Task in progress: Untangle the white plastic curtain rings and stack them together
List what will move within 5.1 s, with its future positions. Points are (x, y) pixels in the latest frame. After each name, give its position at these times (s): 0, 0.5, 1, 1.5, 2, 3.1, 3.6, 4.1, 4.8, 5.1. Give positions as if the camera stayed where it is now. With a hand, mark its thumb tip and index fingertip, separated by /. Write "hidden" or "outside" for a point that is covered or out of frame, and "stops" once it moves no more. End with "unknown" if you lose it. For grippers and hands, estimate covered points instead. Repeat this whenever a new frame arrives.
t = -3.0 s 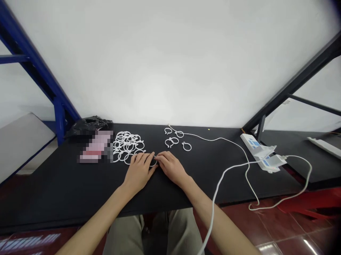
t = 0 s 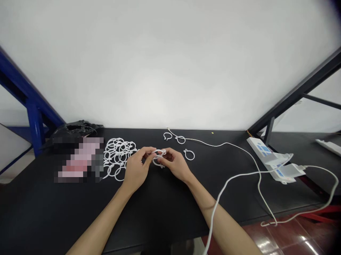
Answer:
white plastic curtain ring: (158, 160) (157, 158) (158, 158) (159, 159) (143, 150) hidden hidden hidden hidden hidden
white plastic curtain ring: (160, 152) (170, 153) (171, 155) (168, 153) (168, 153) (165, 160) (162, 156) (163, 158) (132, 149) hidden
white plastic curtain ring: (190, 155) (190, 155) (190, 155) (190, 155) (190, 155) (190, 155) (190, 155) (190, 155) (187, 151) (175, 154)
left hand: (156, 152)/(156, 150) (156, 155)/(158, 153) (155, 154)/(156, 154) (164, 162)/(164, 154) (147, 152)/(147, 142) (163, 161)/(163, 162) (161, 160)/(162, 162) (161, 161)/(162, 163) (136, 150)/(138, 148) (144, 151)/(146, 145)
right hand: (158, 159)/(159, 154) (171, 148)/(171, 147) (161, 154)/(161, 153) (163, 154)/(166, 158) (166, 150)/(167, 154) (165, 159)/(159, 157) (168, 152)/(162, 148) (165, 150)/(166, 154) (181, 147)/(185, 146) (172, 154)/(170, 152)

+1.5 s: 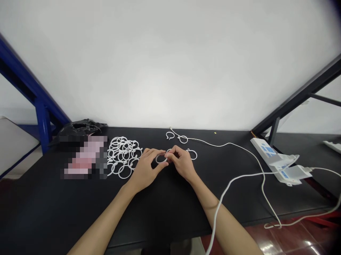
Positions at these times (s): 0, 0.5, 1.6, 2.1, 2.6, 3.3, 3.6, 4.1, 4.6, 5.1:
white plastic curtain ring: (161, 159) (146, 149) hidden hidden hidden hidden hidden hidden hidden hidden
white plastic curtain ring: (170, 152) (171, 153) (167, 160) (164, 155) (165, 157) (135, 148) hidden hidden hidden hidden
white plastic curtain ring: (192, 154) (192, 154) (192, 154) (192, 154) (192, 154) (189, 151) (178, 154) (164, 159) (163, 160) (155, 150)
left hand: (166, 161)/(166, 153) (149, 151)/(150, 142) (165, 161)/(165, 162) (164, 159)/(164, 161) (164, 160)/(165, 162) (139, 149)/(141, 148) (147, 150)/(148, 144) (168, 165)/(165, 150) (165, 163)/(166, 154) (157, 153)/(156, 142)
right hand: (166, 153)/(169, 158) (168, 150)/(169, 154) (167, 158)/(161, 156) (170, 152)/(165, 147) (168, 149)/(168, 154) (184, 147)/(187, 146) (174, 153)/(172, 152) (165, 152)/(166, 153) (164, 153)/(164, 155) (169, 147)/(168, 146)

